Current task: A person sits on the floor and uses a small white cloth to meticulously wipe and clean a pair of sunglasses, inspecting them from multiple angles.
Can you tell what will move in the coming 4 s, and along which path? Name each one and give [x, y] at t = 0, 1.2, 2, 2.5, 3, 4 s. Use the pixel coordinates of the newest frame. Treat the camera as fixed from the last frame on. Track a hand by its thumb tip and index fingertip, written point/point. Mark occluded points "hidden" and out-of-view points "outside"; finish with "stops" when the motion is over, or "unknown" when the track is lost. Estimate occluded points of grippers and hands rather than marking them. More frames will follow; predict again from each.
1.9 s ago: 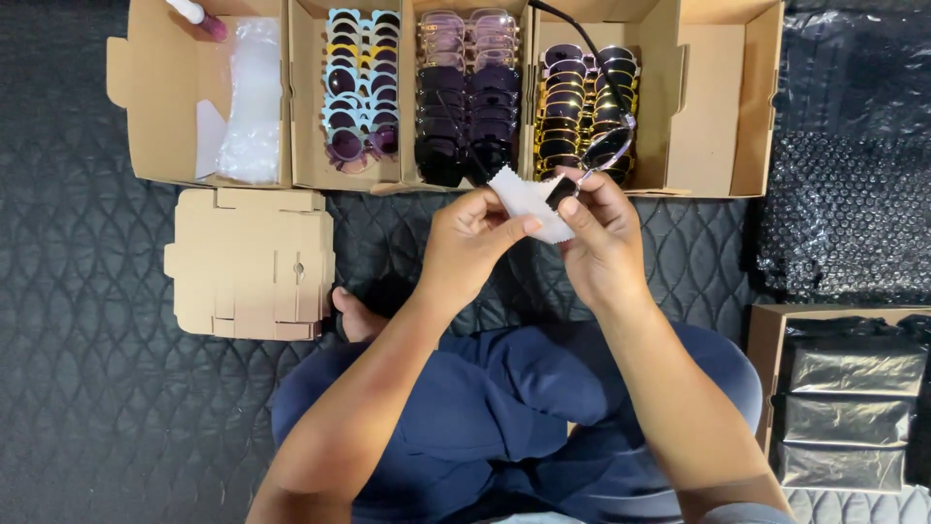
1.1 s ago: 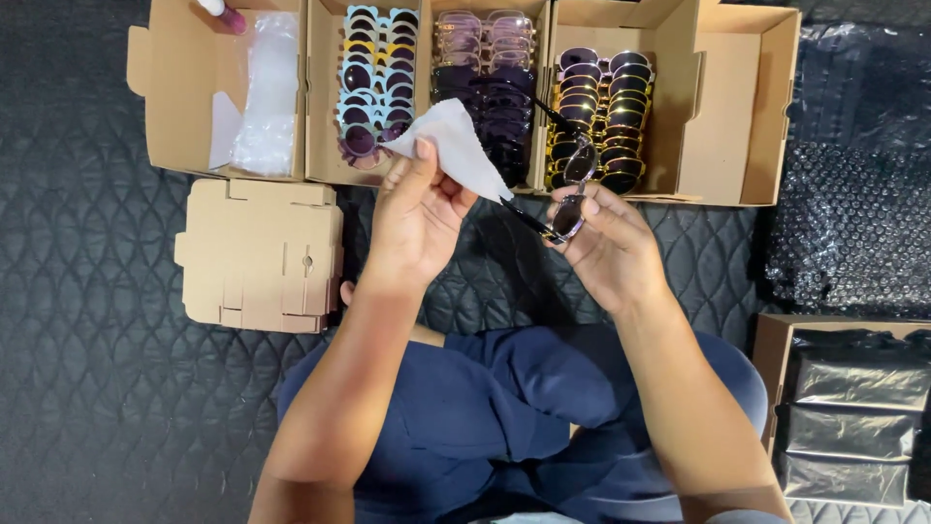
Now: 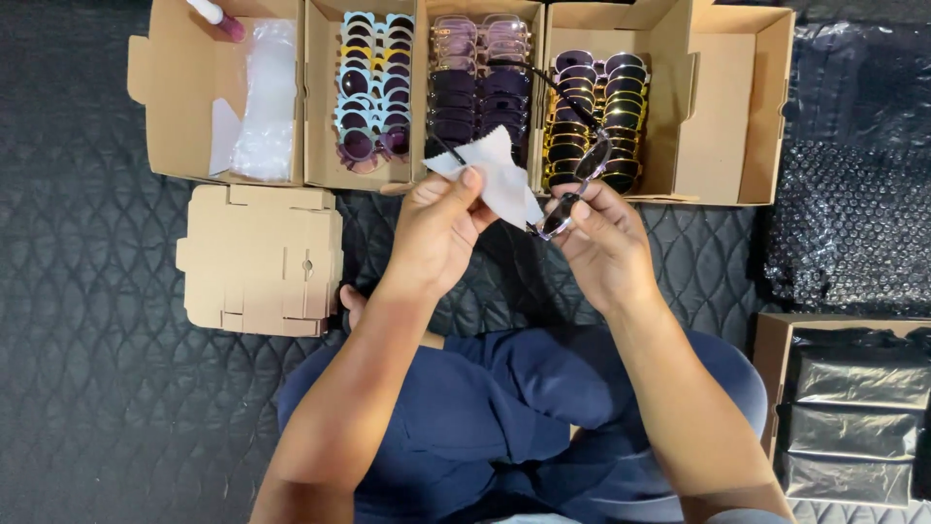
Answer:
metal-framed sunglasses with dark lenses: [575, 185] [576, 177] [537, 160] [527, 170] [546, 170] [572, 164]
small white cleaning cloth: [492, 176] [537, 208] [458, 171] [444, 171] [461, 178] [524, 185]
left hand: [477, 164]/[487, 170] [534, 215]/[527, 215] [437, 177]/[442, 173] [419, 178]/[428, 182] [440, 177]/[449, 177] [526, 198]/[515, 186]
right hand: [574, 205]/[558, 190] [578, 202]/[563, 188] [625, 437]/[581, 405] [643, 437]/[623, 420] [589, 238]/[580, 223] [563, 184]/[551, 163]

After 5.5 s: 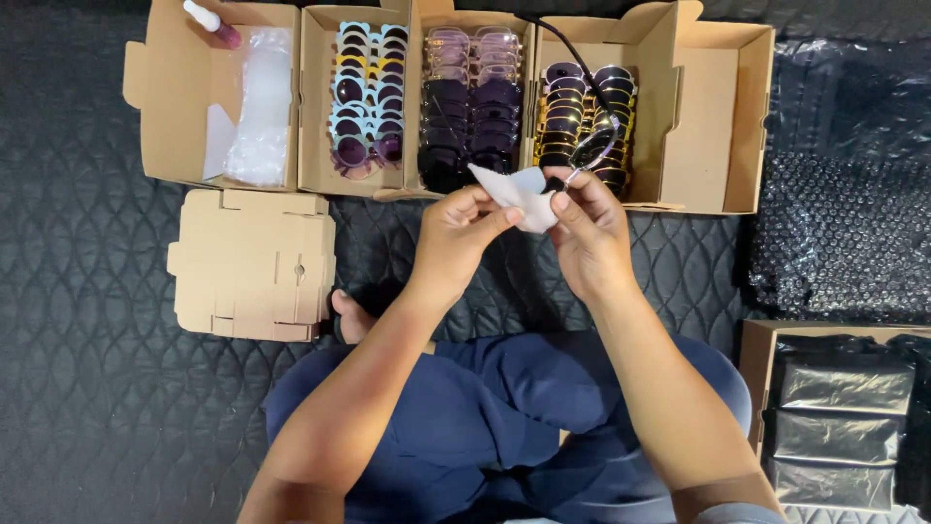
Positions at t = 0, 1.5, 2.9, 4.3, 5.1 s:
small white cleaning cloth: [518, 196] [500, 192] [523, 200] [523, 204] [425, 156]
left hand: [523, 206]/[515, 194] [492, 189]/[493, 187] [530, 221]/[519, 210] [534, 224]/[522, 207] [395, 146]/[410, 153]

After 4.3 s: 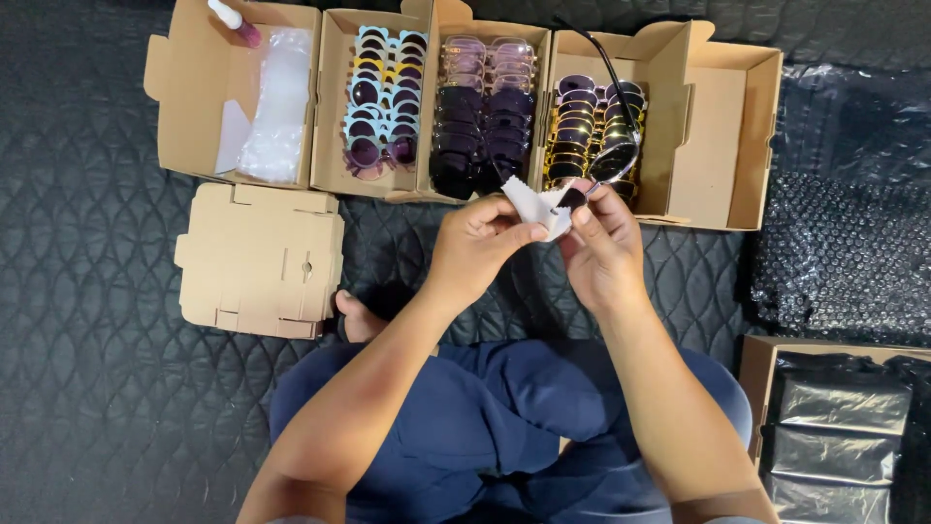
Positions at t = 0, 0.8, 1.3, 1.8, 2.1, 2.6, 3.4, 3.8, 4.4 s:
metal-framed sunglasses with dark lenses: [589, 183] [571, 192] [578, 185] [578, 187] [568, 192] [567, 190] [575, 183] [563, 191] [563, 191]
small white cleaning cloth: [537, 210] [443, 158] [503, 187] [513, 190] [467, 170] [454, 163] [533, 203] [465, 167] [461, 167]
left hand: [547, 229]/[536, 213] [414, 148]/[428, 155] [503, 189]/[500, 186] [506, 195]/[506, 186] [436, 157]/[447, 166] [423, 149]/[435, 154] [525, 209]/[523, 206] [437, 160]/[447, 166] [435, 163]/[438, 163]
right hand: [579, 208]/[571, 187] [581, 208]/[558, 196] [573, 208]/[561, 188] [571, 206]/[560, 185] [569, 213]/[550, 196] [570, 214]/[552, 197] [574, 203]/[558, 184] [563, 210]/[546, 195] [561, 216]/[546, 192]

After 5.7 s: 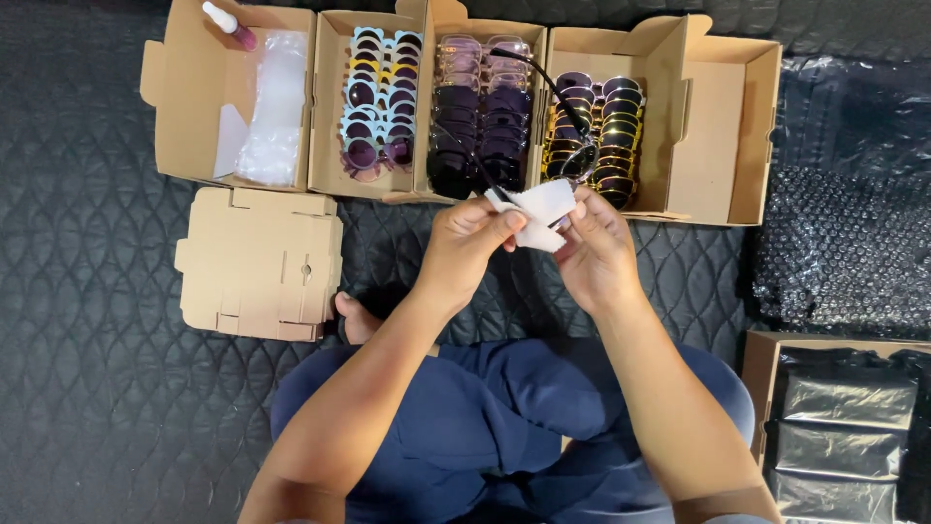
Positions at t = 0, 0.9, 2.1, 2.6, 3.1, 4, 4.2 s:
metal-framed sunglasses with dark lenses: [569, 183] [534, 171] [582, 199] [580, 198] [570, 206] [577, 194] [577, 193]
small white cleaning cloth: [537, 213] [475, 189] [527, 224] [537, 215] [457, 170] [528, 219] [535, 212]
left hand: [522, 216]/[522, 214] [459, 188]/[471, 185] [520, 220]/[521, 222] [525, 221]/[524, 215] [419, 155]/[436, 155] [530, 224]/[525, 216] [542, 232]/[533, 214]
right hand: [573, 205]/[552, 190] outside [582, 208]/[554, 199] [576, 205]/[567, 214] [571, 214]/[562, 211] [575, 203]/[563, 191] [574, 207]/[563, 187]

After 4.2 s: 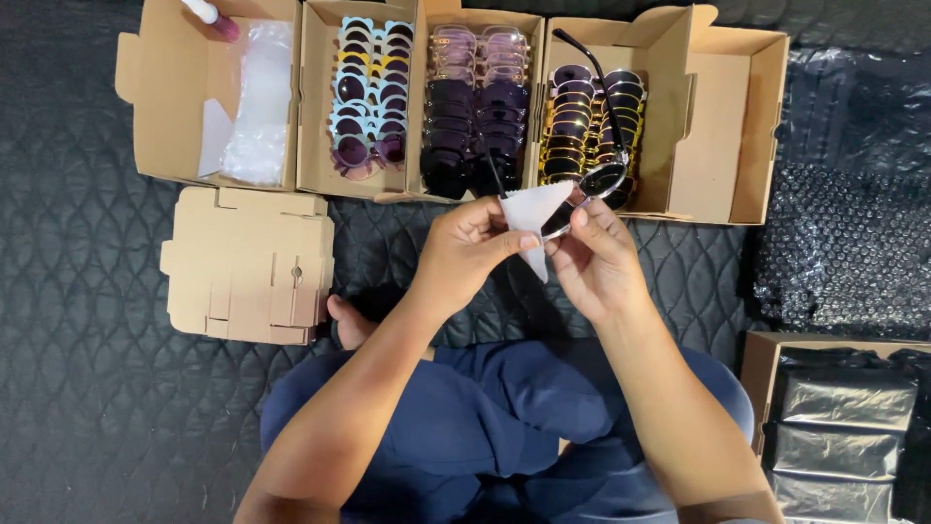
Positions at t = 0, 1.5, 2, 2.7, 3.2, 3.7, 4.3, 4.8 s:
metal-framed sunglasses with dark lenses: [576, 196] [563, 219] [581, 205] [557, 225] [560, 228] [567, 210] [557, 220] [556, 240]
small white cleaning cloth: [532, 218] [442, 171] [517, 201] [451, 166] [448, 170] [493, 187] [453, 164] [443, 169]
left hand: [540, 239]/[531, 220] [413, 155]/[430, 162] [520, 212]/[515, 193] [435, 158]/[442, 165] [431, 153]/[436, 160] [488, 185]/[484, 161] [442, 161]/[444, 158] [430, 155]/[440, 164]
right hand: [574, 212]/[562, 190] [560, 242]/[554, 189] [569, 218]/[582, 179] [537, 243]/[574, 196] [538, 250]/[572, 198] [551, 223]/[575, 187] [536, 237]/[575, 195] [530, 262]/[565, 222]

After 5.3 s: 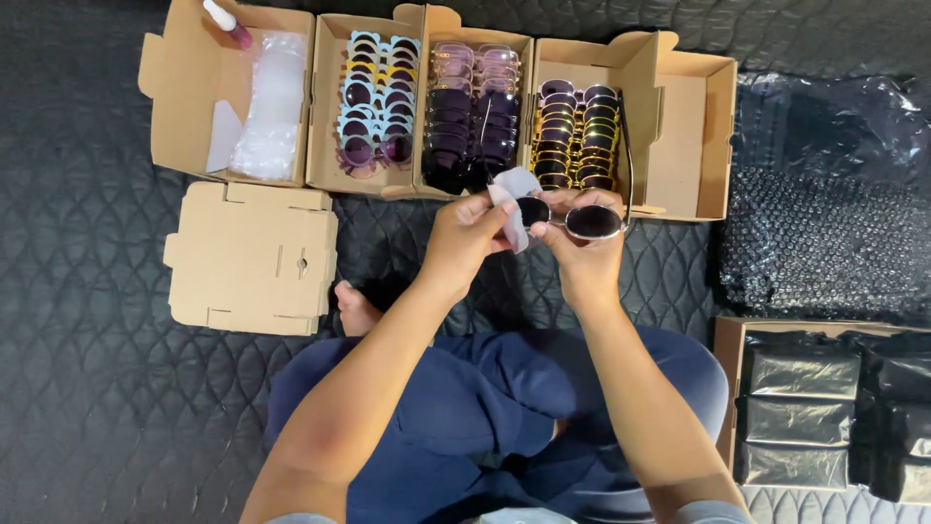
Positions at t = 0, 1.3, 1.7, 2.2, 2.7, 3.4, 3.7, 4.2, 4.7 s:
metal-framed sunglasses with dark lenses: [559, 217] [515, 279] [512, 290] [515, 301] [521, 307] [519, 307] [531, 303] [542, 294] [539, 293]
small white cleaning cloth: [512, 202] [491, 243] [484, 240] [492, 254] [498, 270] [496, 263] [500, 258] [514, 249] [510, 248]
left hand: [512, 205]/[513, 194] [479, 241]/[490, 221] [482, 235]/[481, 223] [495, 250]/[496, 246] [516, 262]/[512, 260] [511, 253]/[503, 253] [497, 235]/[499, 238] [515, 246]/[516, 242] [508, 244]/[507, 246]
right hand: [533, 221]/[578, 201] [545, 328]/[548, 308] [542, 341]/[544, 318] [540, 352]/[540, 330] [533, 359]/[536, 337] [548, 356]/[550, 341] [565, 355]/[568, 342] [579, 344]/[579, 332] [583, 343]/[579, 331]

